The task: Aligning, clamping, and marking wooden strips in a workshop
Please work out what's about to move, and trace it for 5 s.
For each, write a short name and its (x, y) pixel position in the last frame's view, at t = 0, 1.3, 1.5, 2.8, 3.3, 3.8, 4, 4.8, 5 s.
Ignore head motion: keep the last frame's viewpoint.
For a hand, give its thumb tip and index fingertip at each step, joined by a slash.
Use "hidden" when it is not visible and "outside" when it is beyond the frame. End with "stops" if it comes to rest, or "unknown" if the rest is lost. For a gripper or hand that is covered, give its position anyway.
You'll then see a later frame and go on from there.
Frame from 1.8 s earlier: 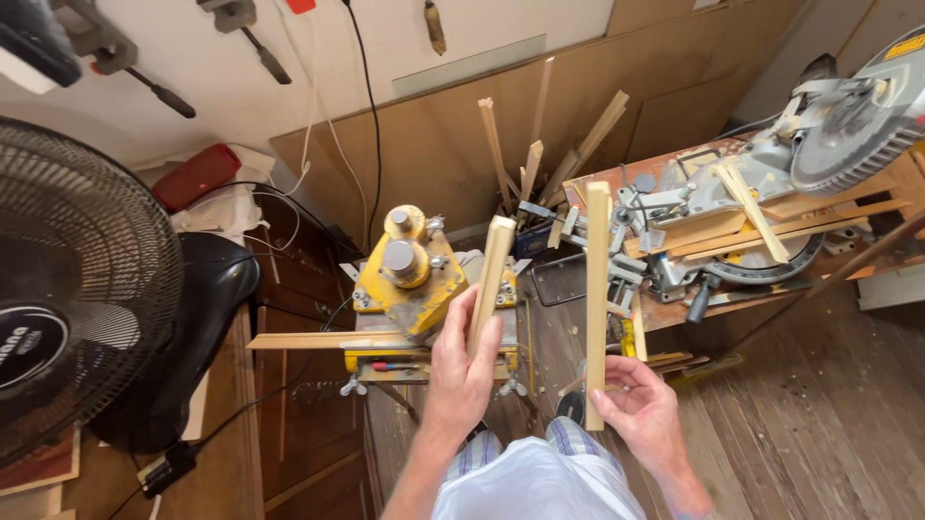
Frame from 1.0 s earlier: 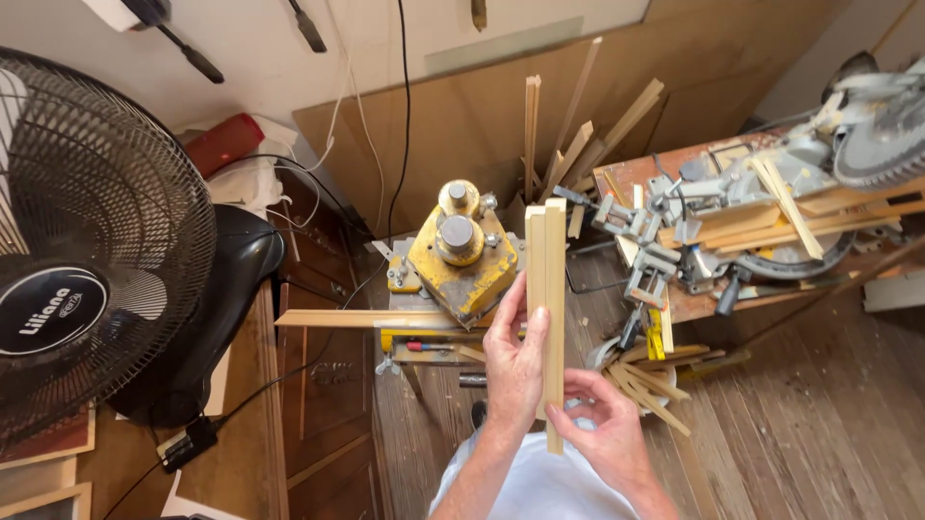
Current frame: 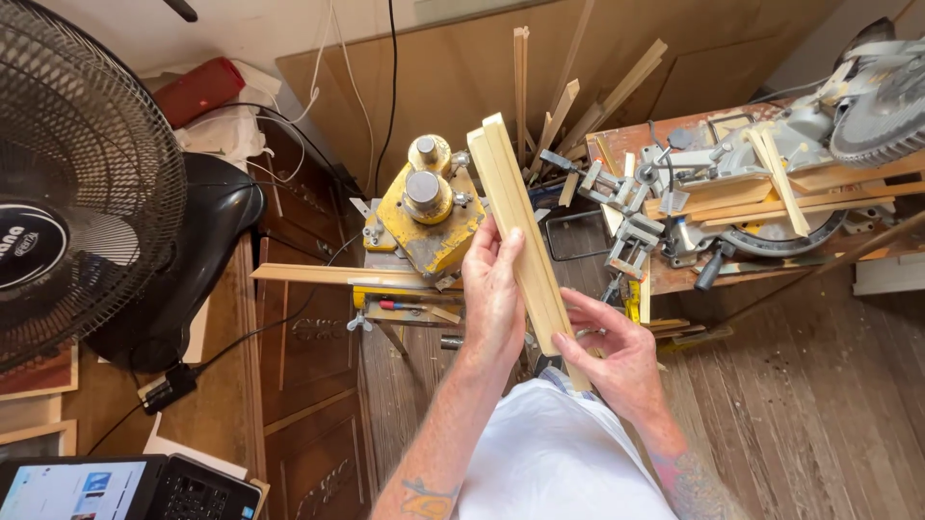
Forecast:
shorter wooden molding strip: (513, 243) (514, 288) (512, 288) (420, 257) (561, 282) (592, 293) (583, 306) (568, 282) (567, 282)
longer wooden molding strip: (535, 257) (539, 300) (537, 301) (566, 285) (549, 288) (563, 279) (552, 278) (546, 288) (543, 288)
left hand: (521, 229)/(509, 203) (517, 283)/(513, 263) (515, 282)/(514, 263) (422, 257)/(400, 239) (543, 302)/(527, 308) (569, 355)/(558, 301) (548, 353)/(550, 295) (543, 316)/(534, 273) (545, 316)/(530, 272)
right hand: (552, 340)/(563, 288) (542, 342)/(548, 312) (541, 345)/(547, 313) (554, 333)/(568, 298) (555, 321)/(554, 305) (588, 305)/(568, 299) (580, 314)/(561, 310) (560, 314)/(558, 299) (560, 314)/(557, 297)

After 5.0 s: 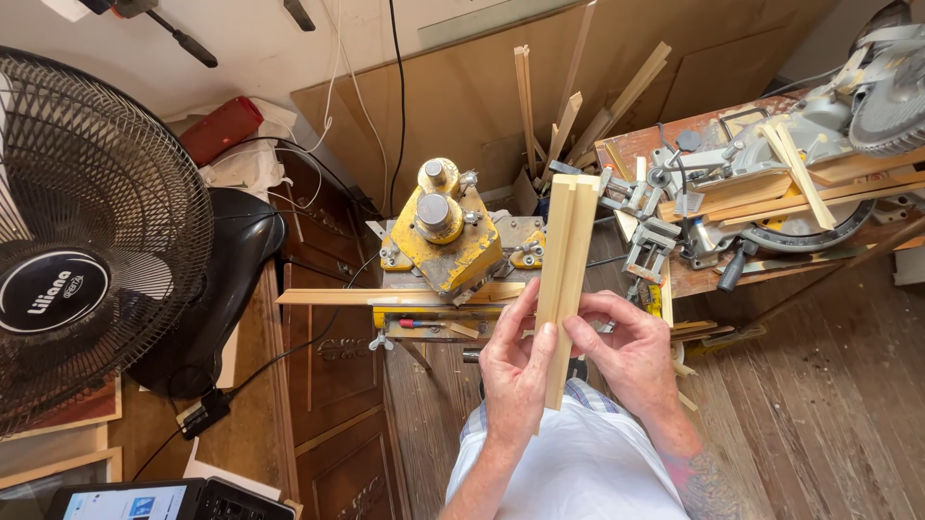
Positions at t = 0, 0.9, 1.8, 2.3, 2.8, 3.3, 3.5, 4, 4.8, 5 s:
shorter wooden molding strip: (572, 292) (557, 276) (573, 288) (579, 292) (577, 297) (575, 306) (578, 311) (573, 319) stops
longer wooden molding strip: (549, 299) (535, 295) (569, 319) (578, 321) (572, 323) (577, 331) (579, 333) (577, 342) (572, 349) (574, 350)
left hand: (552, 326)/(536, 284) (549, 317)/(524, 276) (559, 330)/(552, 294) (559, 331)/(558, 299) (563, 338)/(548, 294) (590, 340)/(577, 314) (593, 346)/(578, 321) (591, 356)/(576, 332) stops
right hand: (568, 324)/(564, 307) (560, 380)/(560, 347) (603, 268)/(609, 247) (595, 277)/(619, 250) (595, 277)/(617, 253) (606, 277)/(622, 259) (615, 276)/(630, 262) (612, 289)/(632, 271) (608, 291)/(626, 278) (611, 293)/(629, 280)

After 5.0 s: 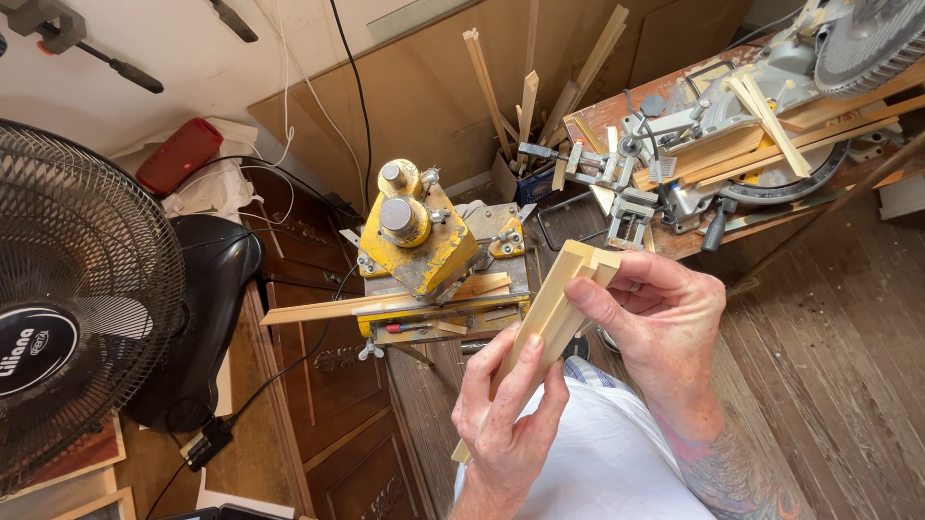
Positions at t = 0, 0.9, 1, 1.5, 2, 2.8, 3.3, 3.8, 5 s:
shorter wooden molding strip: (536, 325) (534, 332) (532, 337) (524, 343) (522, 343) (523, 337) (508, 333) (409, 344) (422, 439)
longer wooden molding strip: (539, 351) (534, 367) (535, 366) (530, 364) (528, 366) (524, 364) (508, 365) (415, 369) (423, 465)
left hand: (552, 357)/(537, 341) (551, 372)/(534, 353) (551, 372)/(535, 358) (540, 370)/(526, 360) (542, 370)/(525, 363) (539, 366)/(524, 357) (524, 368)/(506, 354) (429, 369)/(398, 354) (440, 444)/(424, 427)
right hand: (570, 288)/(587, 272) (568, 299)/(614, 270) (572, 307)/(622, 250) (570, 305)/(586, 286) (568, 306)/(585, 286) (562, 308)/(599, 283) (552, 311)/(582, 272) (521, 279)/(512, 249) (465, 351)/(458, 342)

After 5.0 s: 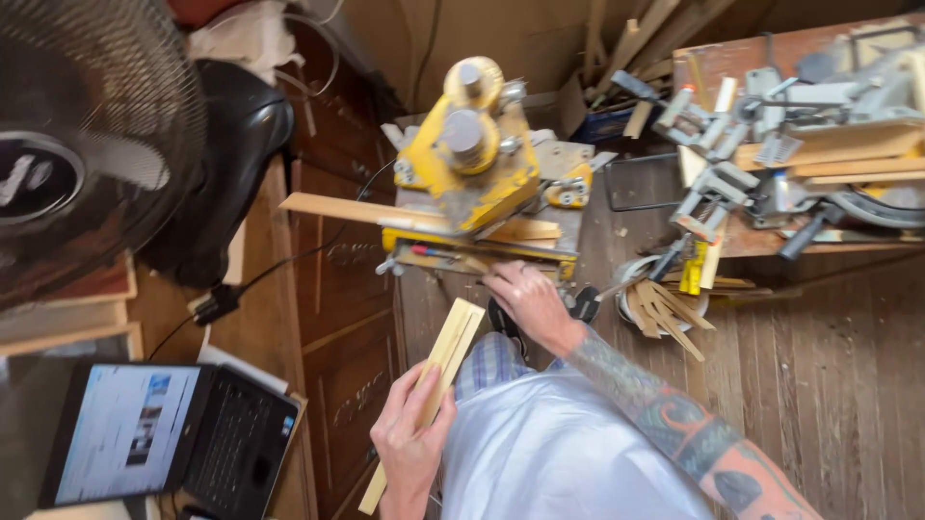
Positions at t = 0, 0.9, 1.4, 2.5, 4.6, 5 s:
shorter wooden molding strip: (431, 378) (416, 361) (417, 358) (389, 369) hidden (651, 323)
longer wooden molding strip: (426, 404) (399, 398) (398, 393) (379, 407) hidden (660, 340)
small wooden offcut: (481, 266) (464, 290) (465, 286) (481, 268) stops
flat pale wood scrap: (713, 257) (713, 257) (713, 257) (713, 257) (738, 247) (768, 234)
left hand: (447, 387)/(436, 369) (429, 380)/(420, 366) (433, 376)/(421, 362) (402, 387)/(388, 372) unknown
right hand: (490, 292)/(486, 281) (484, 312)/(476, 300) (485, 308)/(478, 298) (486, 282)/(485, 269) (706, 275)/(701, 271) (729, 254)/(716, 263)

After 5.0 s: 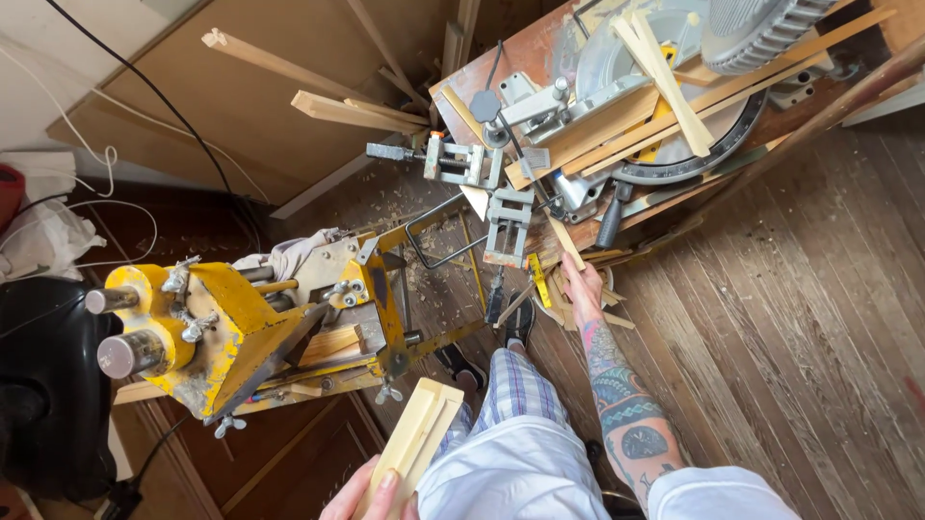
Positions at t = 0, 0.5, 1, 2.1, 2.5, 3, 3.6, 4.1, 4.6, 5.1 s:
shorter wooden molding strip: (405, 443) (414, 442) (382, 448) outside outside outside outside outside outside (313, 517)
longer wooden molding strip: (418, 458) (424, 458) (375, 483) outside outside outside outside outside outside outside
yellow spring clamp: (539, 280) (539, 275) (532, 330) (474, 387) (471, 395) (470, 399) (469, 401) (466, 403) (465, 400) (427, 420)
left hand: (411, 494)/(388, 473) (415, 478)/(406, 461) (396, 475)/(381, 454) outside outside outside outside outside outside/(348, 518) outside/(327, 515)
right hand: (565, 257)/(566, 263) (528, 287)/(535, 286) (534, 342)/(547, 348) (499, 359)/(498, 345) (495, 369)/(490, 350) (494, 375)/(492, 355) (496, 382)/(487, 358) (495, 385)/(482, 360) (500, 393)/(473, 363) (467, 410)/(409, 362)

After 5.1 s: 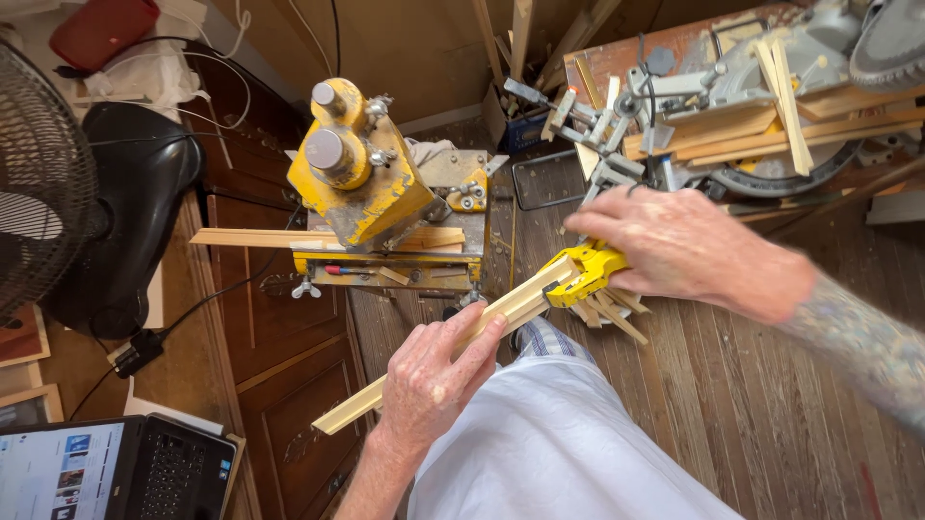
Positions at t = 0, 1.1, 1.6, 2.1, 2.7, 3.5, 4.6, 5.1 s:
shorter wooden molding strip: (477, 321) (350, 237) (345, 263) (367, 298) (371, 320) (339, 353) (160, 475) (105, 468)
longer wooden molding strip: (449, 351) (388, 277) (380, 291) (400, 307) (399, 330) (378, 364) (198, 473) (146, 471)
yellow spring clamp: (590, 272) (172, 118) (148, 204) (189, 308) (196, 356) (120, 411) outside outside
left hand: (491, 341)/(498, 318) (343, 241)/(311, 235) (323, 270)/(298, 272) (456, 324)/(465, 298) (453, 326)/(464, 305) (422, 376)/(432, 346) (233, 466)/(239, 453) (173, 468)/(191, 451)
right hand: (615, 281)/(581, 222) (463, 330)/(466, 306) (466, 312)/(467, 297) (488, 314)/(480, 294) (493, 320)/(483, 305) (490, 351)/(495, 347) (374, 269)/(383, 276) (377, 296)/(377, 292)

